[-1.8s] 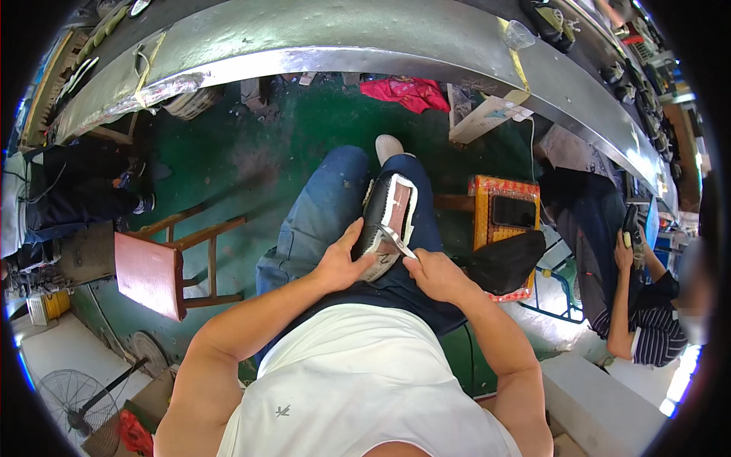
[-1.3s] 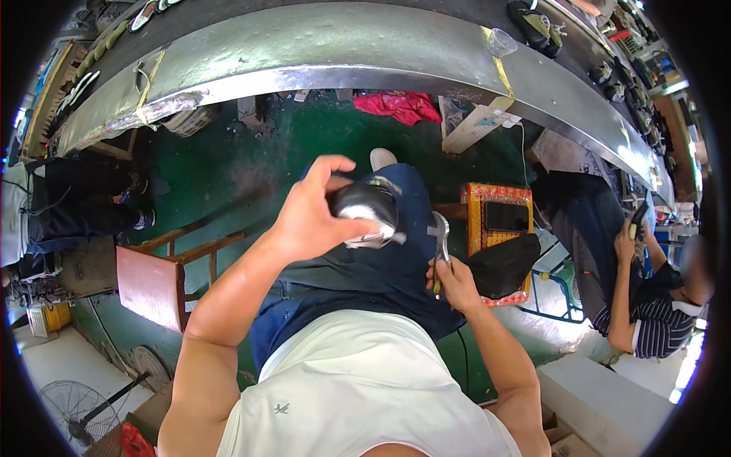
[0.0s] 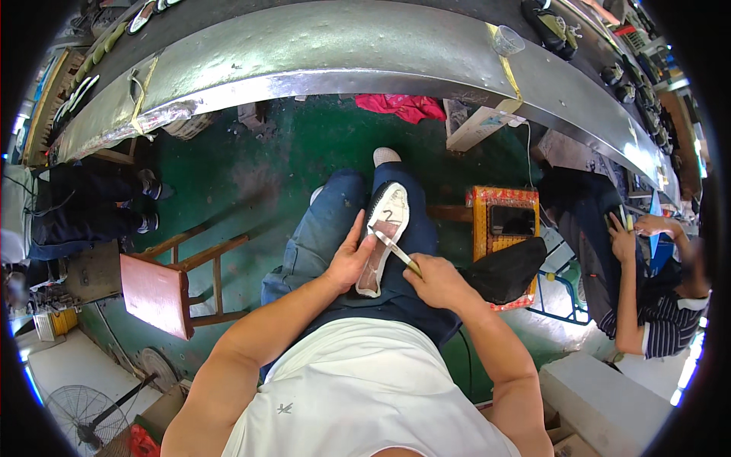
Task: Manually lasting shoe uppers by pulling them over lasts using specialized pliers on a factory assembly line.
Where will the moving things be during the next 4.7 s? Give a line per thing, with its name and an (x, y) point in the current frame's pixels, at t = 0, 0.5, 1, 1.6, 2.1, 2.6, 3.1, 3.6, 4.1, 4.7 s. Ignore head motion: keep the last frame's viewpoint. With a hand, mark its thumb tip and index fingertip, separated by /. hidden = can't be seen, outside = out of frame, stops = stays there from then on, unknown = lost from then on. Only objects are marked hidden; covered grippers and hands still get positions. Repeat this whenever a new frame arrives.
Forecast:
metal lasting pliers: (399, 251) (406, 262) (405, 220) (392, 268) (415, 241) (410, 284) (409, 280) (408, 277) stops
black loafer upper on last: (383, 238) (383, 242) (379, 247) (376, 253) (379, 253) (343, 242) (342, 254) (343, 237) (406, 25) outside
left hand: (373, 236)/(362, 212) (376, 245)/(375, 214) (381, 247)/(358, 214) (375, 277)/(360, 227) (376, 254)/(362, 217) (330, 198)/(369, 207) (332, 208)/(371, 218) (333, 194)/(373, 199) (294, 41)/(284, 43) (313, 41)/(310, 49)
right hand: (405, 271)/(412, 266) (406, 278)/(402, 282) (407, 240)/(413, 246) (394, 284)/(406, 280) (415, 261)/(417, 269) (417, 282)/(423, 270) (390, 265)/(392, 236) (376, 292)/(392, 229) (446, 75)/(426, 71) outside/(470, 0)

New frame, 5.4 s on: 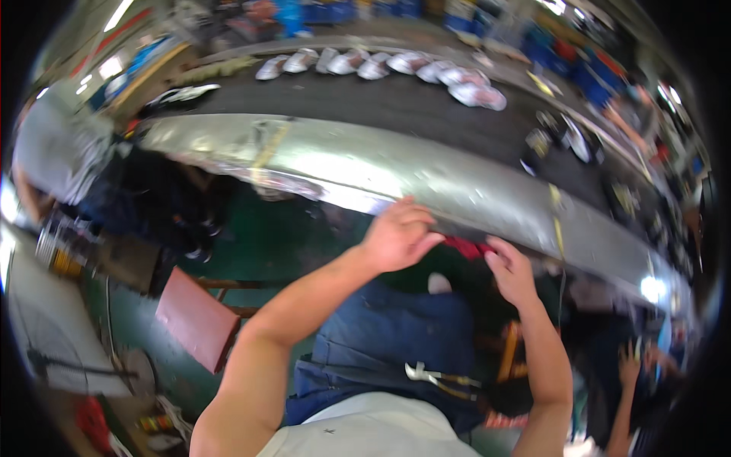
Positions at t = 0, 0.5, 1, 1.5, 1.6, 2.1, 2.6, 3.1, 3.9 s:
left hand: (438, 240)/(422, 235) (424, 319)/(399, 318) (428, 330)/(400, 327) (422, 323)/(423, 301) (390, 286)/(431, 278) (365, 280)/(453, 314) unknown
right hand: (489, 258)/(491, 244) (415, 335)/(425, 313) (437, 337)/(421, 316) (443, 329)/(426, 319) (447, 325)/(439, 305) (430, 311)/(424, 306) (442, 322)/(428, 322) (486, 309)/(485, 307) (586, 239)/(593, 231)

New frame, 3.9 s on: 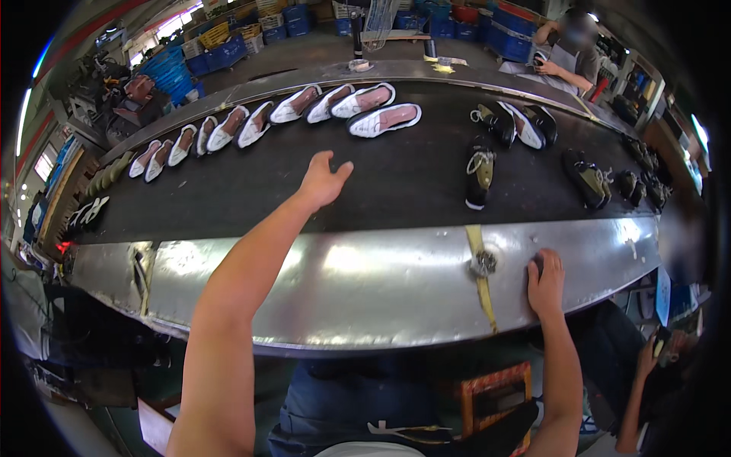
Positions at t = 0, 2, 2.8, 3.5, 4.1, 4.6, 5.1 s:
metal lasting pliers: (405, 432) (401, 442) (404, 402) (391, 397) outside (422, 383) (412, 445)
black loafer upper on last: (385, 120) outside outside outside outside outside (378, 454)
left hand: (349, 168)/(328, 154) (369, 434)/(367, 414) (337, 455)/(331, 424) outside/(343, 451) outside outside/(359, 438) outside/(357, 442)
right hand: (535, 266)/(542, 253) outside outside outside/(367, 453) outside (390, 455)/(394, 444) outside

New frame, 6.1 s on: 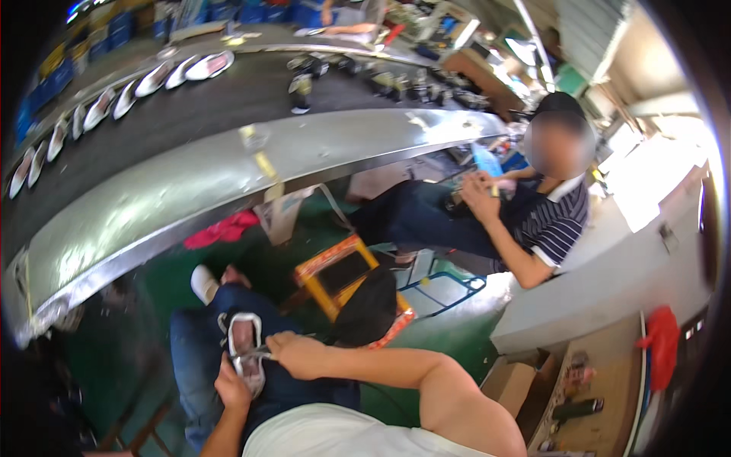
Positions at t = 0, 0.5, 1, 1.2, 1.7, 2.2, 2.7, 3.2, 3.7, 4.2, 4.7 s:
metal lasting pliers: (260, 353) (278, 342) (265, 320) (268, 332) (272, 366) (276, 348) (276, 306) (280, 294) (282, 300) (286, 312) (299, 343)
black loafer upper on last: (246, 352) (255, 352) (252, 341) (253, 341) (255, 349) (254, 345) (238, 311) (196, 294) (242, 316) (249, 338) (257, 346)
left hand: (239, 361)/(230, 350) (254, 369)/(243, 347) (260, 361)/(250, 335) (261, 369)/(249, 343) (252, 374)/(232, 353) (261, 384)/(233, 349) (240, 354)/(217, 321) (191, 297)/(174, 263) (240, 299)/(227, 286) (250, 316)/(242, 305) (245, 351)/(242, 349)
right hand: (288, 358)/(282, 347) (300, 354)/(301, 350) (274, 335)/(280, 329) (278, 342)/(287, 337) (281, 370)/(292, 366) (285, 358)/(289, 357) (279, 307)/(278, 324) (282, 297)/(279, 311) (279, 306)/(278, 319) (281, 316)/(284, 328) (315, 359)/(316, 352)

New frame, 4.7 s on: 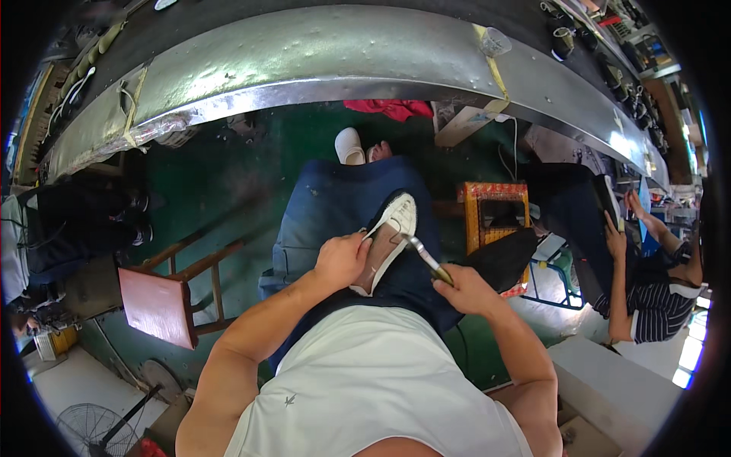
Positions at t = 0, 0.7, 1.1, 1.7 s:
metal lasting pliers: (428, 260) (423, 260) (415, 241) (399, 265)
left hand: (369, 243)/(366, 238) (382, 257)/(373, 258) (371, 219)/(381, 223) (384, 229)/(377, 214)
right hand: (435, 285)/(438, 278) (427, 280)/(426, 282) (425, 259)/(437, 254) (393, 280)/(391, 284)

